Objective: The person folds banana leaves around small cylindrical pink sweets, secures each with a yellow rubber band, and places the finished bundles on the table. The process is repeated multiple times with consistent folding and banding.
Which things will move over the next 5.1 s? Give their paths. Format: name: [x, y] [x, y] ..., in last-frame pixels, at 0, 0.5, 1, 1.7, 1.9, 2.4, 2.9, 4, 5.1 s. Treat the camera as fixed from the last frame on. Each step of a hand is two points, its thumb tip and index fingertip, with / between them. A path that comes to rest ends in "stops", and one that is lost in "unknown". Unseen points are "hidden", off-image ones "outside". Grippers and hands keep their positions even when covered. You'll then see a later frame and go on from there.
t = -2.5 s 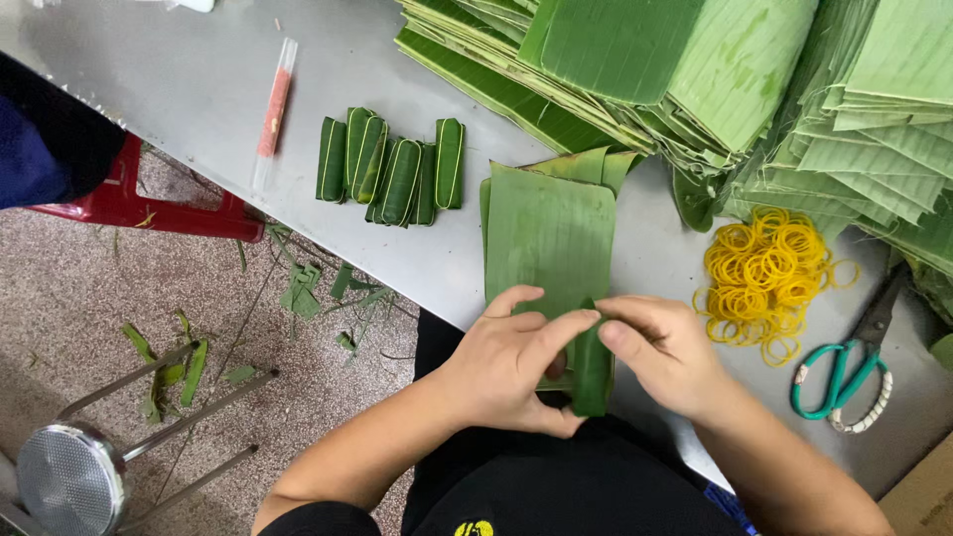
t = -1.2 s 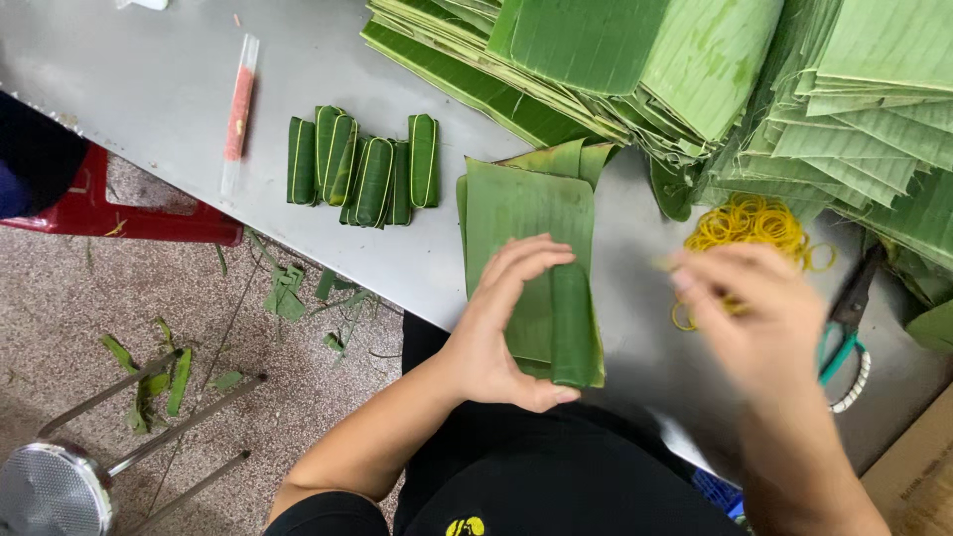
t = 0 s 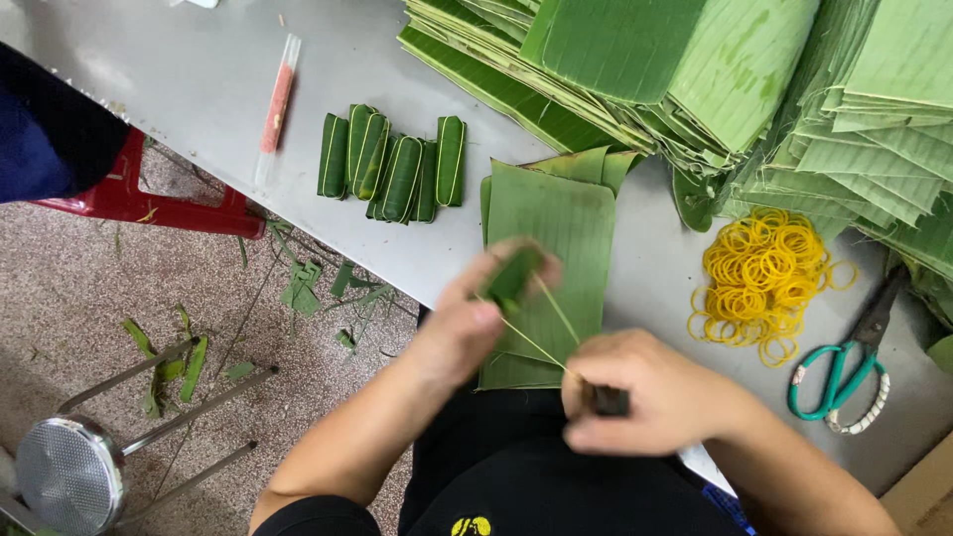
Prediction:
banana leaf bundle: [511, 278] [552, 315] [573, 323] [383, 168] [388, 182] [394, 190] stops
yellow rubber band: [554, 316] [595, 278] [598, 318] hidden hidden hidden hidden hidden hidden
dark green banana leaf pieces: [618, 42] [618, 42] [618, 42] [618, 42] [623, 3] [529, 181] [670, 207] [584, 348] [550, 256]
pink sweet in clear wrap: hidden hidden hidden hidden hidden hidden hidden [302, 143] [284, 122]
left hand: [498, 311]/[535, 240] [582, 365]/[533, 298] [580, 386]/[588, 254] [382, 237]/[376, 160] [378, 230]/[380, 170] [511, 234]/[524, 212] [466, 206]/[472, 179] [594, 308]/[614, 312] [278, 136]/[265, 131]
right hand: [575, 443]/[590, 415] [572, 308]/[568, 240] [597, 351]/[569, 281] [567, 134]/[585, 76] [603, 67]/[612, 32] [593, 246]/[613, 198] [846, 259]/[833, 334] [591, 373]/[586, 324] [544, 317]/[518, 290]

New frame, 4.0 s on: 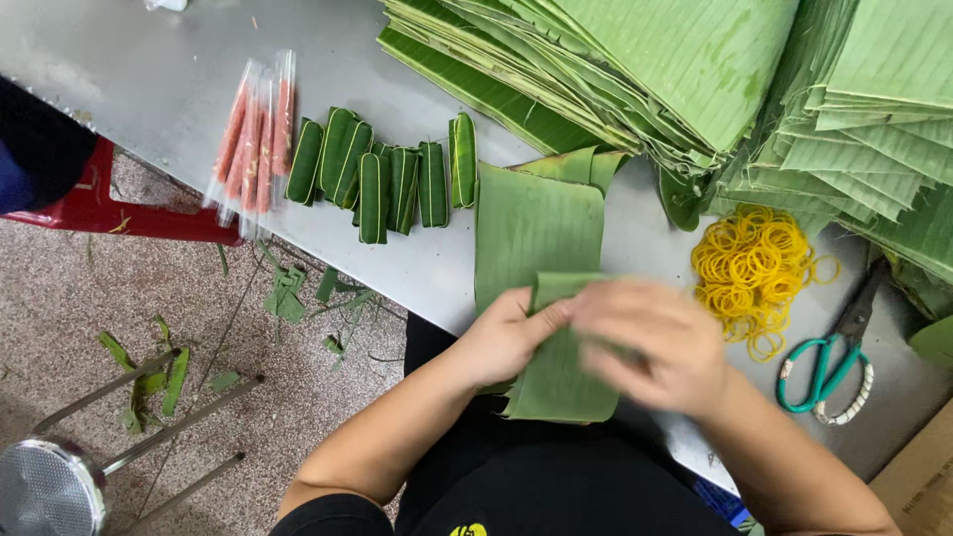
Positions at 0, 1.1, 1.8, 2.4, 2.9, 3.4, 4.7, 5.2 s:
dark green banana leaf pieces: [566, 350] [529, 257] [537, 272] [530, 260] [520, 258] [520, 259] [522, 290] hidden
banana leaf wrapper sheet: [539, 246] [539, 246] [539, 246] [539, 246] [539, 246] [540, 284] [522, 258] [527, 251]
pink sweet in clear wrap: [264, 156] [246, 134] [510, 285] [531, 292] hidden hidden hidden hidden
left hand: [575, 307]/[595, 309] [243, 147]/[229, 143] [500, 273]/[517, 261] [506, 298]/[499, 293] [524, 290]/[521, 275] [515, 298]/[513, 274] [519, 337]/[518, 310] [528, 312]/[526, 287]
right hand: [574, 375]/[566, 326] [526, 319]/[498, 293] [554, 321]/[553, 303] [554, 300]/[576, 301] [549, 299]/[546, 277] [545, 305]/[535, 277] [542, 334]/[536, 293] [540, 299]/[535, 266]

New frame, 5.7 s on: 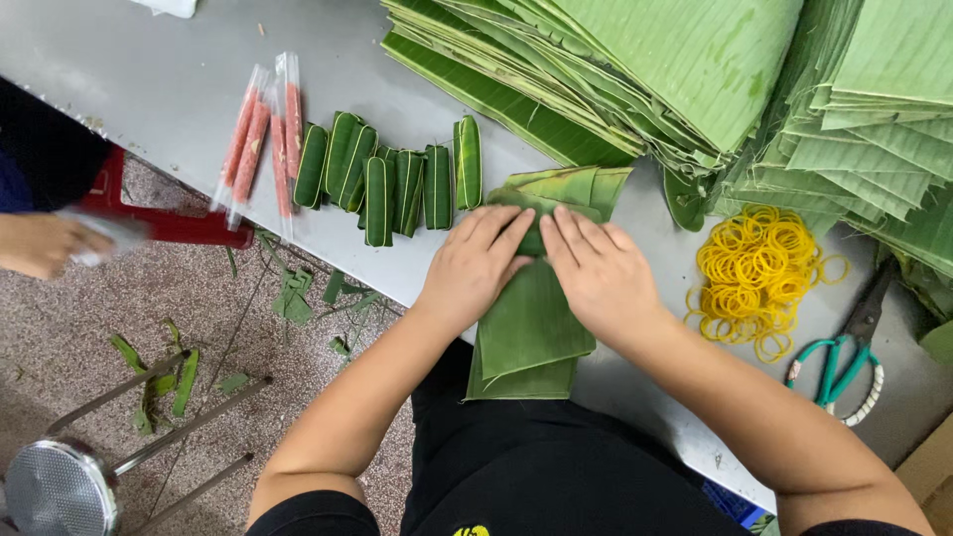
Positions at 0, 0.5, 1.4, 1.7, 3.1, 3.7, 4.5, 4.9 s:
banana leaf wrapper sheet: [533, 231] [521, 280] [565, 324] [545, 323] [581, 321] [591, 339] [603, 355] [591, 338]
left hand: [522, 263]/[525, 214] [543, 300]/[547, 267] [544, 388]/[540, 250] [556, 377]/[542, 255] [557, 370]/[589, 277] [587, 382]/[577, 281] [584, 408]/[596, 299] [586, 403]/[581, 274]
right hand: [555, 264]/[548, 220] [563, 286]/[567, 221] [578, 375]/[565, 281] [561, 361]/[541, 274] [597, 303]/[584, 277] [593, 290]/[577, 275] [723, 232]/[738, 229] [718, 245]/[722, 248]

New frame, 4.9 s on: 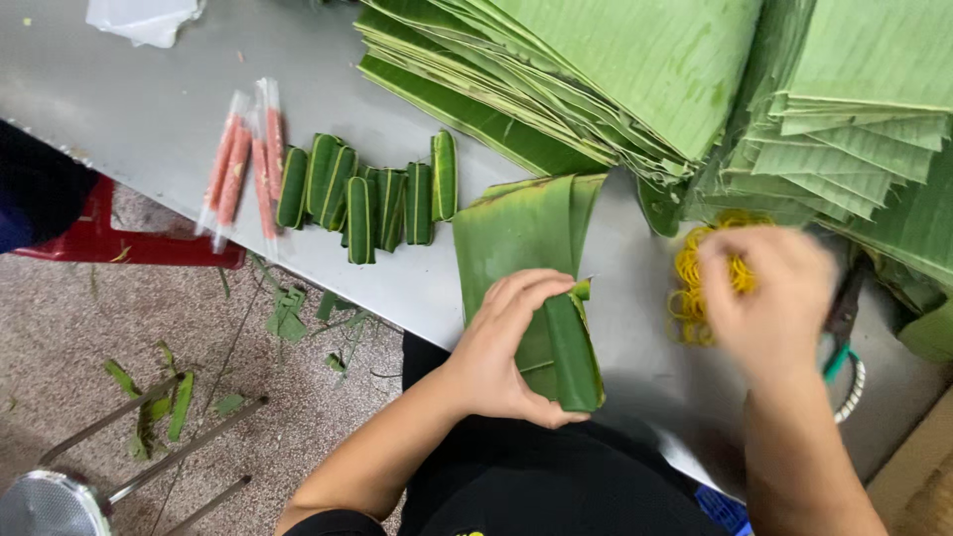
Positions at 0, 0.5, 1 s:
banana leaf wrapper sheet: [572, 350] [517, 338] [516, 301]
yellow rubber band: hidden [549, 298] [528, 353]
left hand: [576, 413]/[565, 285] [512, 411]/[530, 275] [528, 366]/[502, 249]
right hand: [698, 251]/[702, 254] [568, 314]/[561, 314] [548, 399]/[554, 392]

